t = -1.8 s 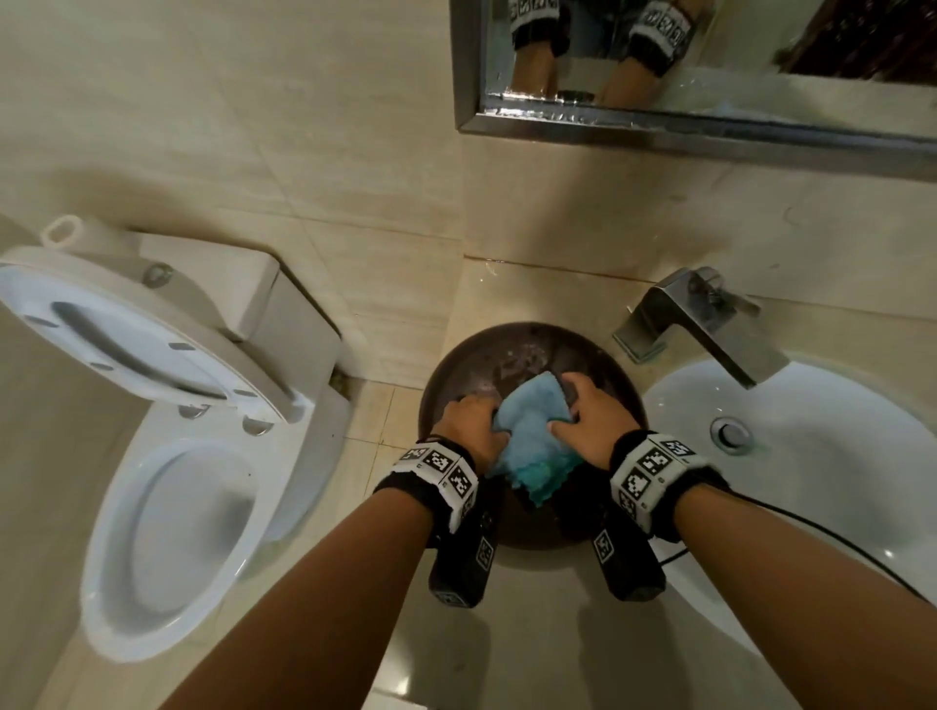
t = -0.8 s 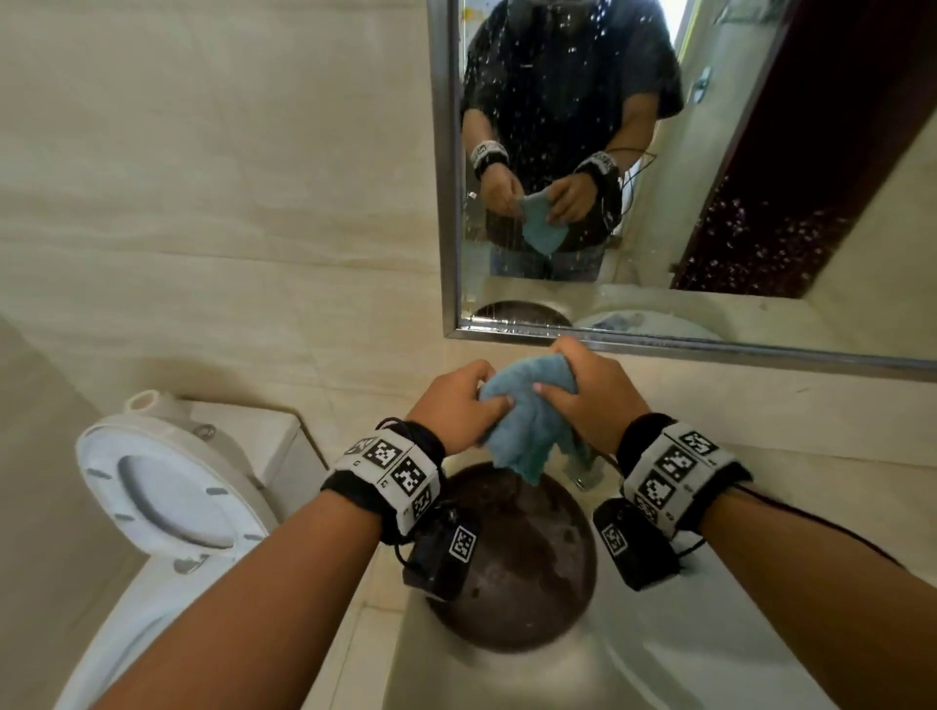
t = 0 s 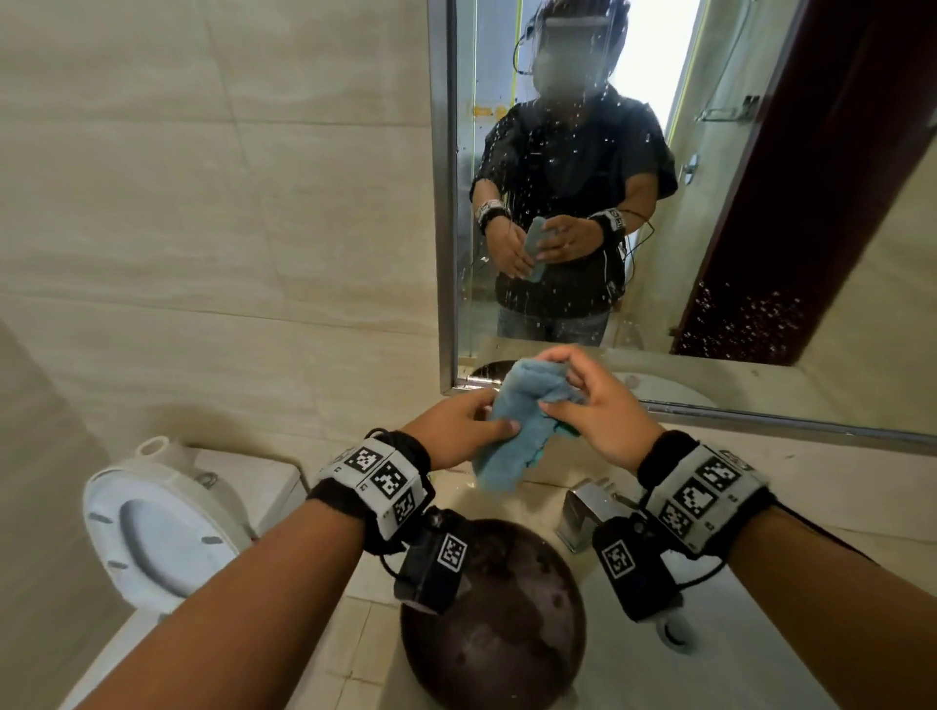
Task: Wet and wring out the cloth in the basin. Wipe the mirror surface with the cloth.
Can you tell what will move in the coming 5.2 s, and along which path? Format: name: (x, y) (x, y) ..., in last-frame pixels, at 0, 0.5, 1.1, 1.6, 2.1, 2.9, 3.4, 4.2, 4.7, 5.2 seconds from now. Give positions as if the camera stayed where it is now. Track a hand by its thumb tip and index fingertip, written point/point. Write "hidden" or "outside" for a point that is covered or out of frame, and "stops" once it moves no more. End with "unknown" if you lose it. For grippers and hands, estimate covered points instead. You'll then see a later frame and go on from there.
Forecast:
blue cloth: (523, 417) (494, 317) (479, 119) outside outside outside outside outside outside outside
left hand: (529, 423)/(524, 411) (491, 291)/(496, 287) (472, 139)/(473, 81) outside outside outside outside outside outside outside
right hand: (538, 402)/(531, 368) (522, 330)/(509, 311) (477, 136)/(491, 76) outside outside outside outside outside outside outside

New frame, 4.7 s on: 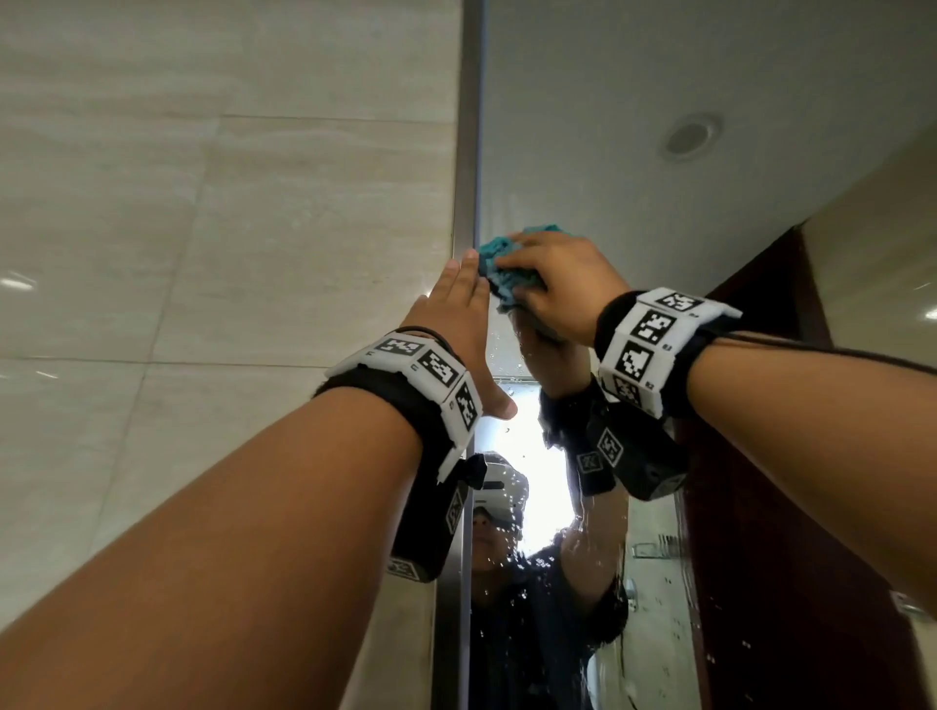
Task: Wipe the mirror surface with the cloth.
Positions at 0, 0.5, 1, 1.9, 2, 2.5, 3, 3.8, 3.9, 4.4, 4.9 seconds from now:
blue cloth: (511, 263) (528, 244) (536, 241) (533, 257) (531, 257) (536, 250) (509, 337) (515, 335) (516, 354) (538, 319) (576, 322)
left hand: (515, 407)/(484, 265) (515, 406)/(483, 265) (515, 409)/(483, 265) (518, 406)/(483, 265) (517, 406)/(482, 266) (517, 407)/(484, 266) (519, 405)/(484, 268) (520, 428)/(484, 287) (526, 446)/(484, 295) (523, 456)/(484, 297) (523, 457)/(486, 296)
right hand: (515, 283)/(497, 251) (527, 252)/(528, 225) (540, 263)/(530, 232) (541, 276)/(530, 248) (527, 276)/(518, 255) (543, 264)/(531, 244) (517, 364)/(489, 339) (528, 370)/(498, 330) (528, 404)/(499, 362) (546, 345)/(522, 317) (601, 350)/(570, 304)

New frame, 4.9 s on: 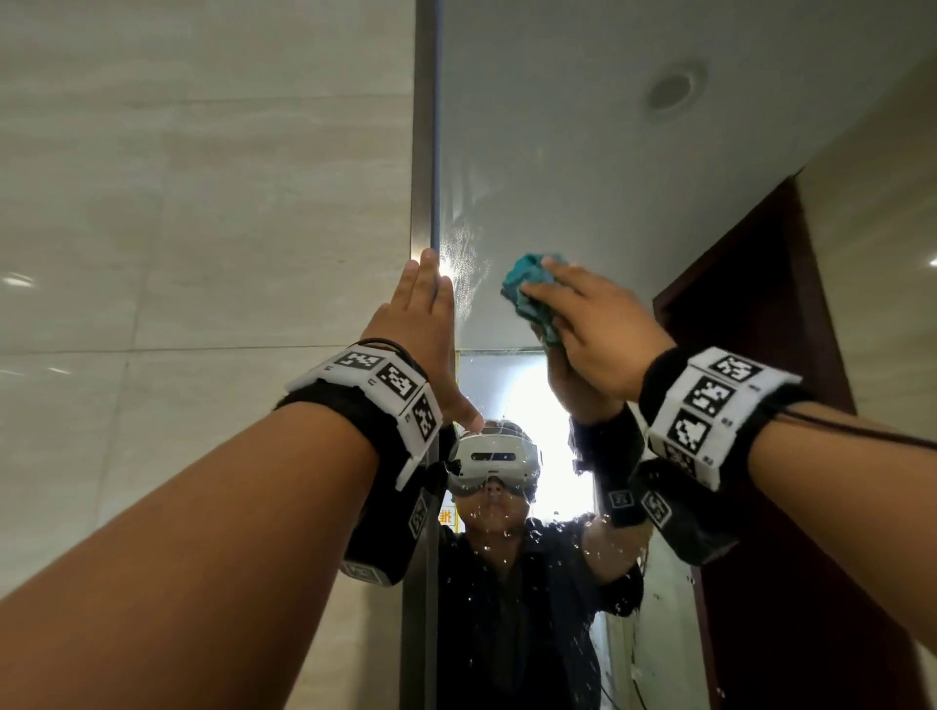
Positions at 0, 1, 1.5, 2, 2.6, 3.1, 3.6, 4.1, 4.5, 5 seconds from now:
blue cloth: (533, 290) (538, 310) (562, 295) (551, 285) (471, 343) (479, 232) (470, 372) (528, 293) (532, 285) (520, 317)
right hand: (557, 315)/(527, 273) (549, 327)/(531, 303) (567, 309)/(546, 287) (563, 289)/(543, 254) (477, 349)/(453, 325) (486, 223)/(475, 210) (484, 405)/(454, 382) (546, 306)/(520, 289) (548, 296)/(522, 281) (540, 336)/(512, 309)

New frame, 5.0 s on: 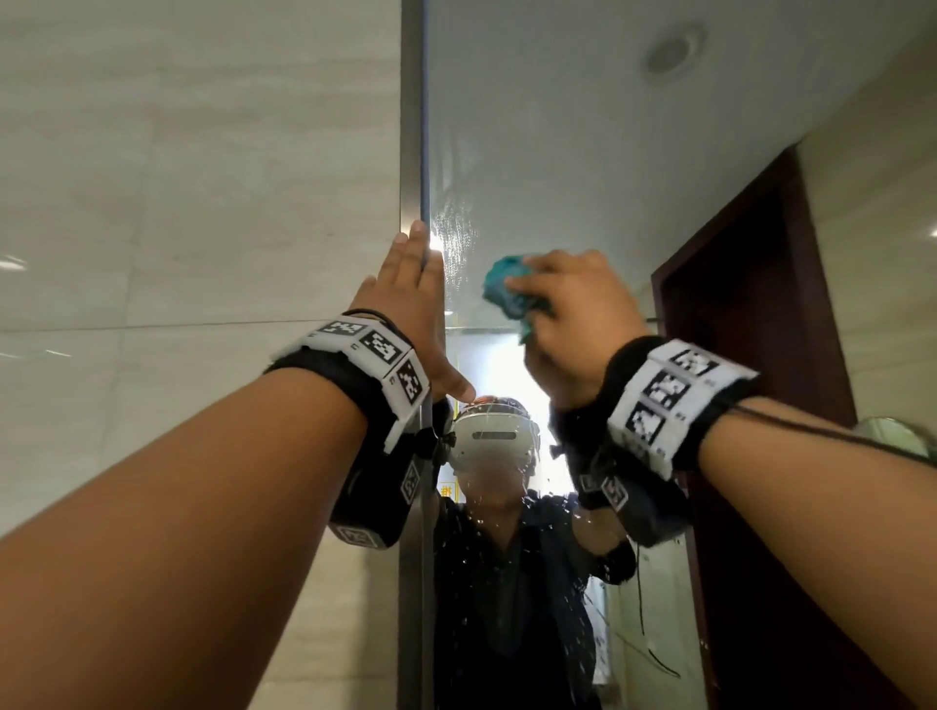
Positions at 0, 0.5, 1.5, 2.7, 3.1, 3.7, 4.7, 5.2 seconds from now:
blue cloth: (512, 288) (494, 361) (526, 382) (552, 278) (514, 352) (593, 322) (495, 350) (488, 384)
left hand: (474, 393)/(434, 242) (486, 435)/(464, 285) (481, 452)/(460, 288) (479, 450)/(461, 290) (481, 452)/(461, 290) (481, 453)/(460, 289) (460, 523)/(436, 355) (457, 514)/(435, 355)
right hand: (532, 307)/(504, 281) (522, 386)/(490, 357) (546, 417)/(523, 391) (579, 300)/(549, 269) (541, 377)/(509, 348) (617, 334)/(588, 308) (501, 359)/(482, 341) (497, 398)/(475, 377)

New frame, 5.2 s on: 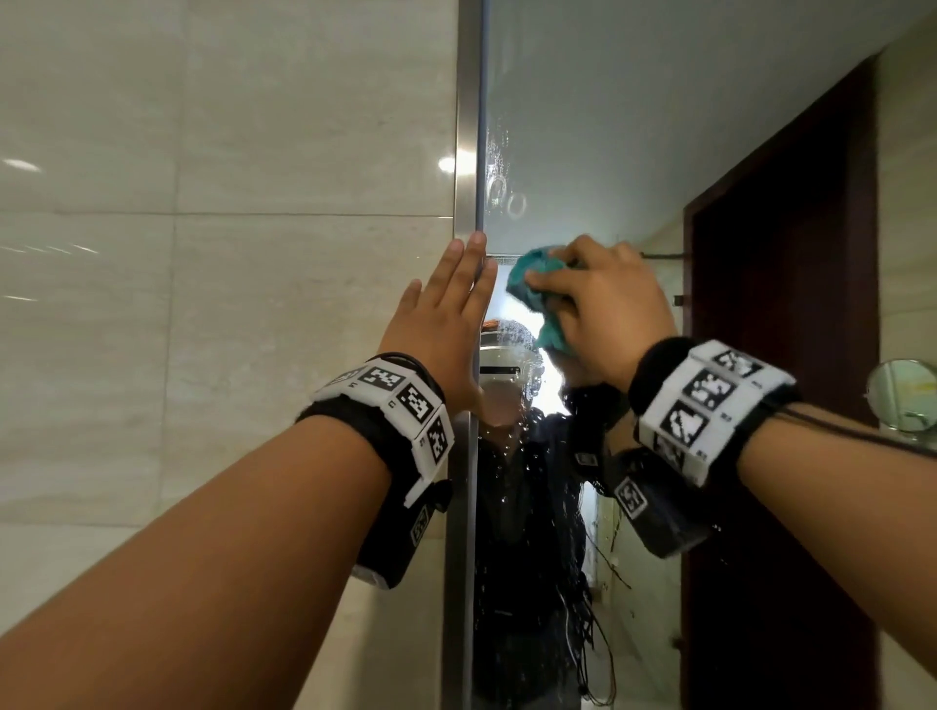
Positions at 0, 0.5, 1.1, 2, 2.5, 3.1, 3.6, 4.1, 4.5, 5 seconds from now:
blue cloth: (539, 285) (546, 297) (534, 353) (554, 348) (596, 417) (587, 379) (601, 369) (586, 320) (581, 327) (570, 293)
left hand: (501, 406)/(488, 254) (498, 406)/(489, 254) (511, 439)/(504, 283) (513, 438)/(507, 281) (594, 382)/(585, 341) (560, 330)/(583, 336) (587, 437)/(574, 378) (590, 384)/(607, 302) (563, 381)/(602, 304) (578, 352)/(590, 269)
right hand: (547, 299)/(526, 279) (559, 333)/(536, 300) (555, 409)/(535, 362) (578, 390)/(549, 342) (621, 427)/(598, 383) (673, 380)/(672, 285) (630, 402)/(649, 277) (634, 396)/(649, 281) stops

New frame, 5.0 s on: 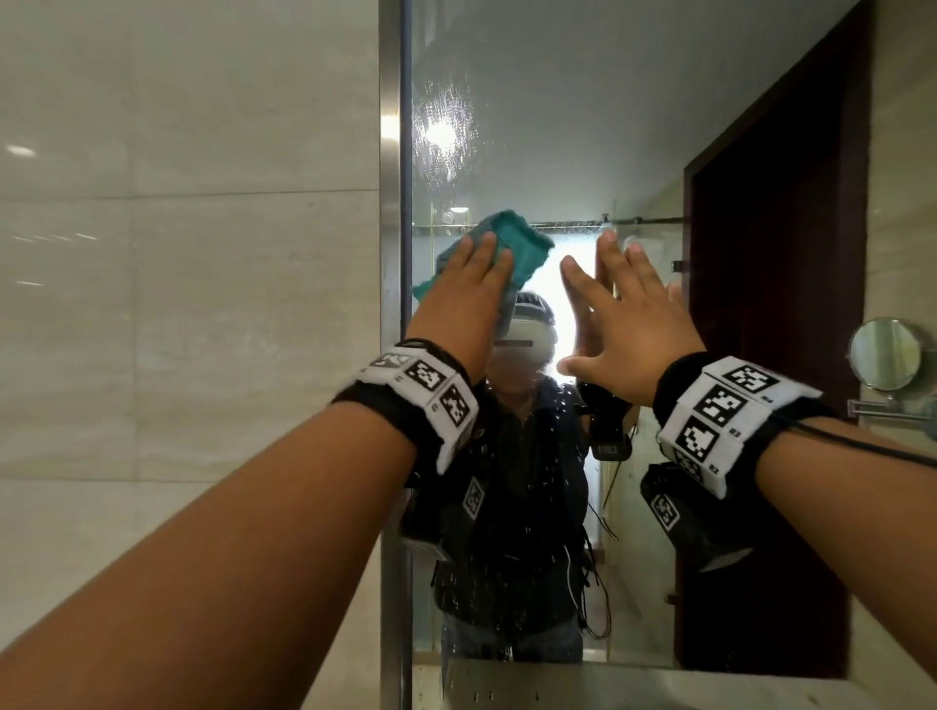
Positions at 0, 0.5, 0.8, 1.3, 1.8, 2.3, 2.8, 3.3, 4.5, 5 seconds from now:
blue cloth: (490, 261) (492, 284) (573, 363) (543, 292) (533, 271) (553, 280) (524, 262) (558, 325) (486, 388) (476, 376)
left hand: (499, 316)/(509, 237) (487, 357)/(503, 269) (536, 404)/(589, 335) (530, 359)/(561, 277) (533, 342)/(550, 253) (548, 340)/(583, 262) (532, 318)/(545, 237) (560, 375)/(588, 303) (471, 444)/(506, 369) (463, 431)/(498, 358)
right hand: (562, 360)/(569, 250) (601, 409)/(629, 277) (614, 415)/(630, 285) (612, 419)/(629, 286) (614, 418)/(631, 286) (615, 414)/(631, 286) (584, 386)/(606, 253) (584, 391)/(604, 257) (547, 454)/(568, 333) (547, 455)/(571, 334)

